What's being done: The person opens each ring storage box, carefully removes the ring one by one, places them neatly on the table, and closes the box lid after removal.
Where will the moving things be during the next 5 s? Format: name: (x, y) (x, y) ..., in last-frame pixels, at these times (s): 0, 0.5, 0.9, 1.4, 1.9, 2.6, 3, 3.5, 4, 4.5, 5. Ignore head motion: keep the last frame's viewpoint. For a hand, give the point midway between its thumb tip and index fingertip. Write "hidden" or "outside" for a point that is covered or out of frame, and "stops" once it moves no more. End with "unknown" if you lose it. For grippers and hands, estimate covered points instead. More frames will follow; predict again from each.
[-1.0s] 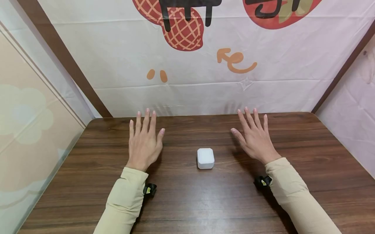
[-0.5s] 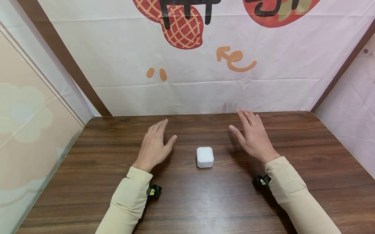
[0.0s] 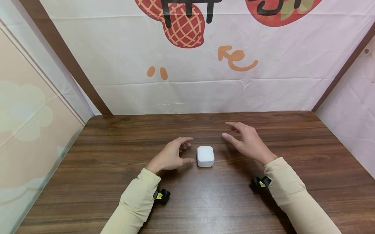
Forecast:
small metal ring: hidden hidden hidden hidden (206, 158) (206, 158) (206, 158) (206, 158) (206, 157) (206, 166) (207, 178)
left hand: (185, 149) (194, 158) (194, 159) (195, 160) stops
right hand: (217, 129) (205, 146) (200, 157) (200, 153) (201, 147) (203, 156) (200, 160) (200, 158) (201, 157) (202, 167) (202, 177)

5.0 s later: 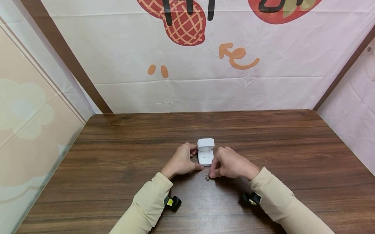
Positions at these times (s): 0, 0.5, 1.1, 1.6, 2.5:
right hand: (203, 176) (203, 178) (208, 164) (208, 148) (205, 148)

